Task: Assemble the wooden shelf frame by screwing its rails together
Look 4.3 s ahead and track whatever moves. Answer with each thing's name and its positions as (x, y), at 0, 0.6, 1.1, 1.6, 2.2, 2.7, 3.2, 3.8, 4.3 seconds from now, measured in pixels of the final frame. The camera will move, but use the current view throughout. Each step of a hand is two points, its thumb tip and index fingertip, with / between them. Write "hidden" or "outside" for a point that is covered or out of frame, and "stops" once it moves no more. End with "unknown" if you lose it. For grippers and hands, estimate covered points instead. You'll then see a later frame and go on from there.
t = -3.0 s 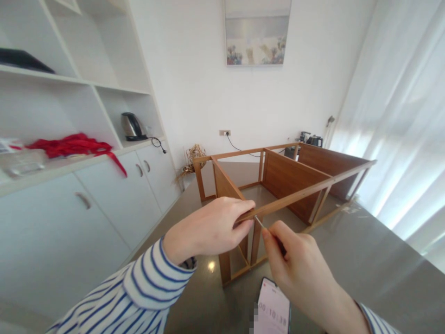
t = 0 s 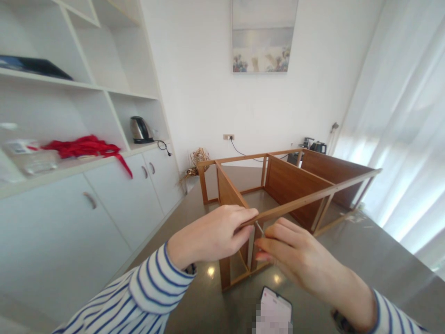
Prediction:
metal hex key: (262, 233) (263, 232) (264, 231) (271, 236) (309, 285) (301, 290) (292, 288) (287, 287) (279, 281)
left hand: (253, 228)/(259, 227) (254, 227)/(263, 226) (254, 228)/(263, 225) (257, 229)/(266, 217) (236, 285)/(236, 275) (243, 288)/(244, 291) (251, 283)/(249, 285) (251, 275)/(250, 278) (252, 277)/(250, 278)
right hand: (261, 258)/(257, 254) (263, 254)/(254, 248) (263, 251)/(254, 245) (277, 260)/(262, 250) (314, 304)/(303, 292) (308, 308)/(296, 296) (301, 310)/(288, 293) (300, 307)/(289, 295) (293, 301)/(282, 289)

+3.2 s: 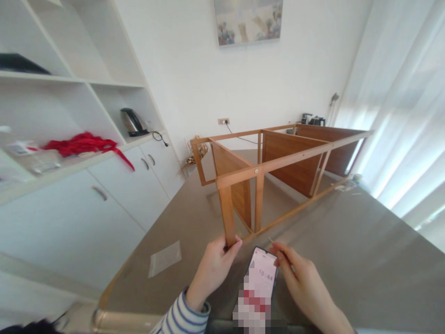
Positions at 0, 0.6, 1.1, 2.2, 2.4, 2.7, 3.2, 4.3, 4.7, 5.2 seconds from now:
metal hex key: (274, 244) (270, 243) (263, 239) (261, 238) (262, 239) (261, 238) (262, 240) (262, 243) (261, 247) (262, 249)
right hand: (280, 258)/(271, 248) (279, 256)/(272, 249) (273, 252)/(265, 245) (270, 258)/(261, 244) (269, 260)/(260, 244) (266, 259)/(259, 243) (265, 262)/(261, 246) (264, 262)/(263, 253) (268, 267)/(262, 259) (267, 268)/(264, 264)

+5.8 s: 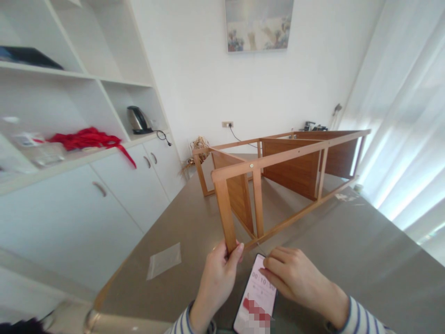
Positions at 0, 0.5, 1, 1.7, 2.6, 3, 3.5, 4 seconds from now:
wooden shelf frame: (287, 168) (286, 168) (285, 166) (286, 168) (281, 168) (285, 168) (268, 161) (256, 153)
metal hex key: (265, 254) (265, 254) (276, 261) (304, 259) hidden hidden hidden (304, 259)
right hand: (263, 272)/(269, 275) (263, 270)/(267, 276) (278, 271)/(282, 278) (314, 273)/(306, 264) (246, 207)/(248, 198) (250, 211)/(249, 202) (256, 206)/(252, 198) (286, 189)/(283, 176)

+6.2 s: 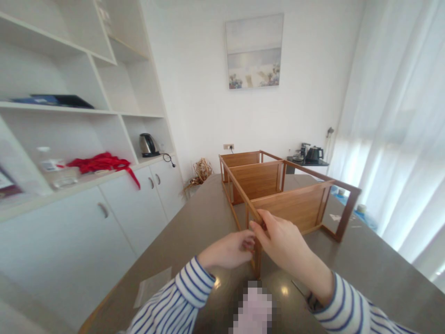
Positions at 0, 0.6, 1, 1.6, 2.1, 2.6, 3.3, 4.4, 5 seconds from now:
wooden shelf frame: (256, 184) (256, 180) (247, 182) (232, 188) (231, 192) (228, 192) (229, 185) stops
metal hex key: (299, 289) (299, 289) (299, 289) (299, 289) (299, 289) (299, 289) (299, 289) (299, 289) (300, 277)
left hand: (256, 254)/(256, 244) (233, 198)/(226, 193) (230, 196)/(227, 191) (224, 207)/(222, 207) (229, 213)/(225, 218) (230, 220)/(223, 225) (304, 197)/(304, 180) (306, 193)/(306, 183) (305, 192)/(306, 183)
right hand: (253, 224)/(256, 217) (275, 216)/(272, 216) (289, 219)/(279, 217) (314, 205)/(308, 200) (323, 198)/(320, 191) (322, 194)/(319, 186) (322, 194)/(320, 185) (315, 268)/(317, 275) (310, 277)/(307, 282)

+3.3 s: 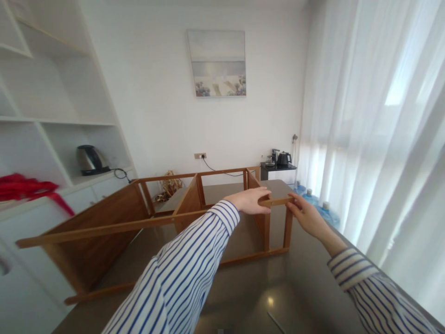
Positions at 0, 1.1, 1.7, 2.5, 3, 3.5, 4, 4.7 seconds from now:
metal hex key: (277, 323) (277, 323) (276, 306) (278, 206) stops
right hand: (289, 205)/(287, 195) (287, 295)/(291, 303) (284, 307)/(281, 314) (281, 210)/(281, 215) (280, 211)/(281, 217) (276, 208)/(275, 212) (271, 207)/(271, 207) (280, 219)/(274, 214)

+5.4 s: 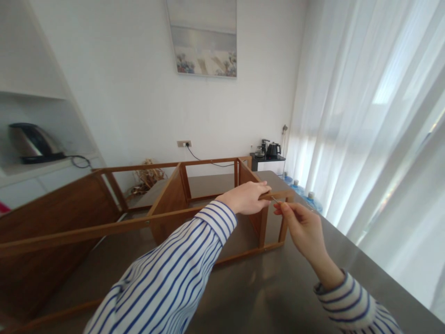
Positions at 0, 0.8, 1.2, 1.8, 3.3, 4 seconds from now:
right hand: (283, 207)/(278, 209) (281, 207)/(283, 216) (280, 203)/(281, 218) (281, 203)/(279, 204) (278, 205)/(274, 215) (276, 198)/(275, 202)

